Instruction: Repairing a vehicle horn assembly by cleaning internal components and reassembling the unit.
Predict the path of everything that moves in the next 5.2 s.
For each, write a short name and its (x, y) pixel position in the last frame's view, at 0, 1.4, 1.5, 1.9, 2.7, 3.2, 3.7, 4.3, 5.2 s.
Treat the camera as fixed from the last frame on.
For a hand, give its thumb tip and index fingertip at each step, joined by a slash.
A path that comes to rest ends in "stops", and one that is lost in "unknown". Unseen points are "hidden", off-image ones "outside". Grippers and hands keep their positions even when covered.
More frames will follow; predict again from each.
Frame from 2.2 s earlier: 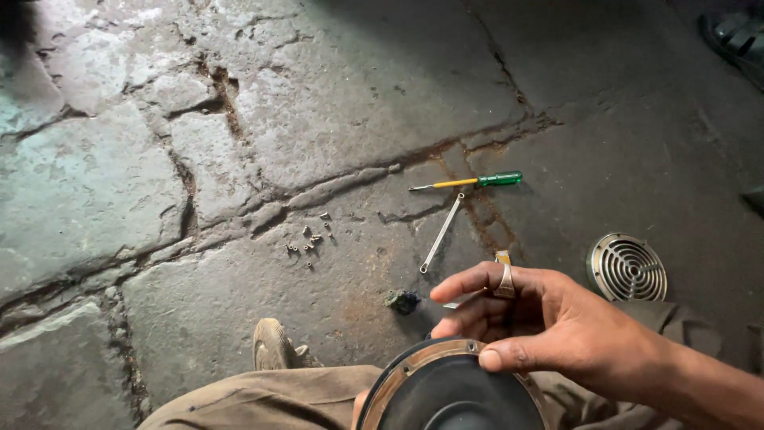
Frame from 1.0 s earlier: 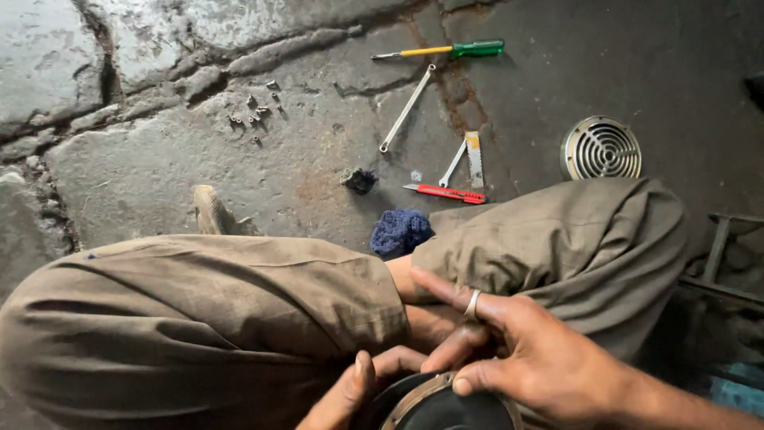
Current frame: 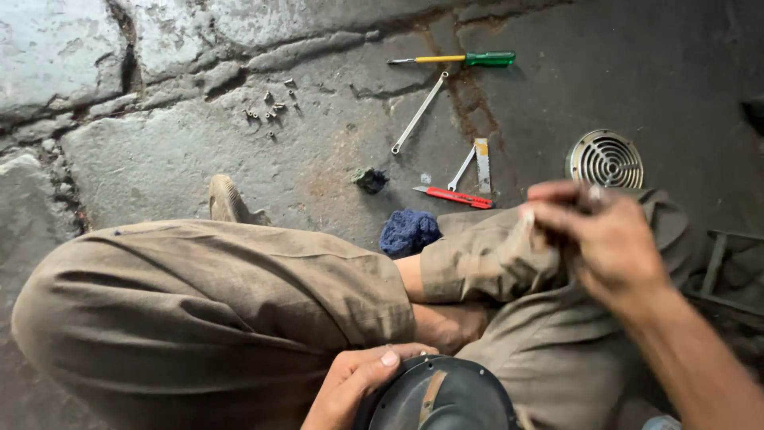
round black horn body with diaphragm: (442, 404) (419, 396) (421, 398) (415, 393) (407, 386) (407, 391) (405, 393) (416, 387) (421, 367)
long C-shaped tan gasket piece: (431, 397) (330, 417) (351, 403) (402, 142) (402, 142) (402, 142) (402, 142) (402, 142) (414, 146)
short curved tan gasket piece: (525, 229) (414, 191) stops
left hand: (390, 357)/(428, 357) (363, 340)/(413, 340) (370, 359)/(407, 348) (363, 344)/(412, 349) (362, 342)/(407, 345) (366, 336)/(415, 349) (357, 337)/(415, 352) (365, 359)/(434, 349) (381, 364)/(414, 352)

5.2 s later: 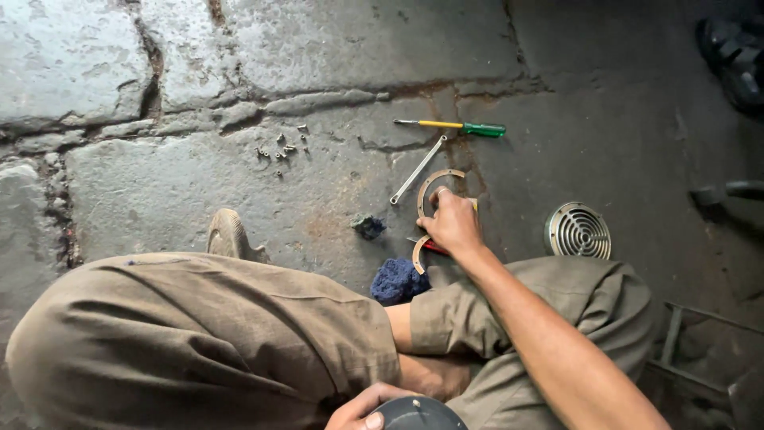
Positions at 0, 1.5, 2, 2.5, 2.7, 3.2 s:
round black horn body with diaphragm: (418, 418) outside outside outside stops
long C-shaped tan gasket piece: (421, 198) (455, 415) stops
left hand: (379, 413)/(409, 402) (360, 384)/(424, 397) (348, 385)/(416, 398) (340, 382)/(423, 404) (343, 379)/(422, 398) (338, 384)/(427, 405)
right hand: (419, 222)/(434, 203) outside/(484, 407) outside/(494, 407) outside/(491, 399) outside/(491, 401) outside/(499, 413)

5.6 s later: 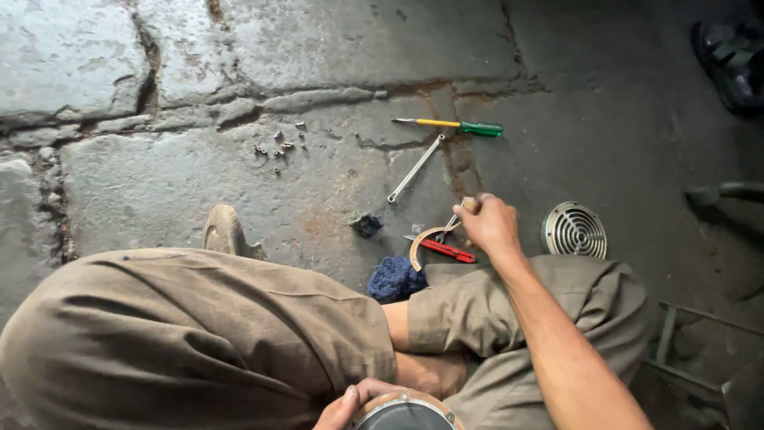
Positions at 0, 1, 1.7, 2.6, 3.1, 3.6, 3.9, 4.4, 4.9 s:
round black horn body with diaphragm: (406, 418) outside outside outside outside outside outside outside outside
long C-shaped tan gasket piece: (430, 400) outside outside outside outside outside outside (458, 422) (461, 423)
short curved tan gasket piece: (420, 238) hidden outside outside outside outside outside outside outside
left hand: (354, 390)/(400, 399) (356, 404)/(425, 423) (348, 399)/(395, 413) (359, 412)/(411, 426) (360, 404)/(415, 421) (358, 398)/(411, 413) (358, 396)/(415, 411) (365, 400)/(416, 407) (370, 404)/(420, 411)

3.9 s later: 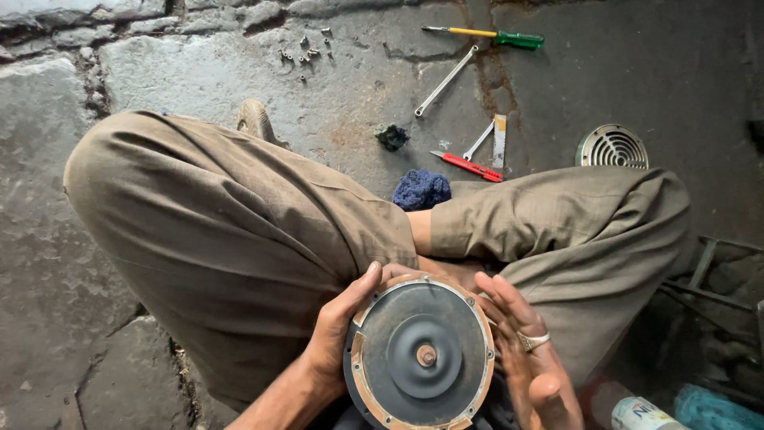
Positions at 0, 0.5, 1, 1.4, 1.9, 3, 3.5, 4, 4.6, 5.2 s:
long C-shaped tan gasket piece: (466, 297) (468, 294) (471, 294) (473, 294) (473, 292) (438, 279) (476, 303) (480, 302) (483, 305) (498, 337)
short curved tan gasket piece: (376, 408) (383, 409) (385, 412) (391, 412) (387, 415) (367, 391) (365, 396) (368, 401) (368, 398) (358, 408)
left hand: (375, 260)/(428, 281) (381, 264)/(429, 279) (385, 266)/(433, 281) (386, 268)/(432, 280) (390, 267)/(435, 278) (384, 274)/(425, 280) (385, 272)/(431, 280) (389, 273)/(433, 283) (388, 271)/(431, 280) (385, 279)/(431, 281)
right hand: (565, 382)/(501, 283) (472, 419)/(489, 314) (461, 420)/(481, 321) (462, 417)/(459, 415) (446, 411)/(438, 412) outside/(358, 343) outside/(355, 346) (364, 399)/(363, 344) (371, 391)/(371, 341) (378, 358)/(382, 342)

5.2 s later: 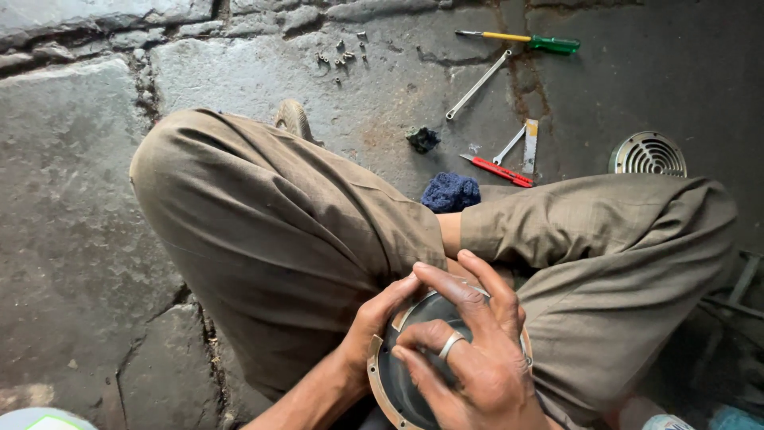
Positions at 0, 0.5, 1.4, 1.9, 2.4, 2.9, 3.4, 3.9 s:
long C-shaped tan gasket piece: (524, 340) (504, 302) (499, 299) (476, 287) (506, 303) (501, 300) (450, 285) (473, 291)
short curved tan gasket piece: (384, 403) (384, 395) (405, 383) (409, 378) (389, 386) stops
left hand: (411, 278)/(456, 282) (409, 289)/(441, 281) (414, 269)/(459, 285) (414, 274)/(456, 287) (414, 272)/(458, 288) (414, 269)/(460, 286) (407, 264)/(461, 285) (410, 271)/(454, 285)
right hand: (404, 355)/(409, 339) (372, 365)/(379, 342) outside/(466, 417) (428, 402)/(425, 328) (410, 392)/(395, 345) (441, 416)/(425, 321) (444, 398)/(425, 307) (425, 417)/(402, 328)

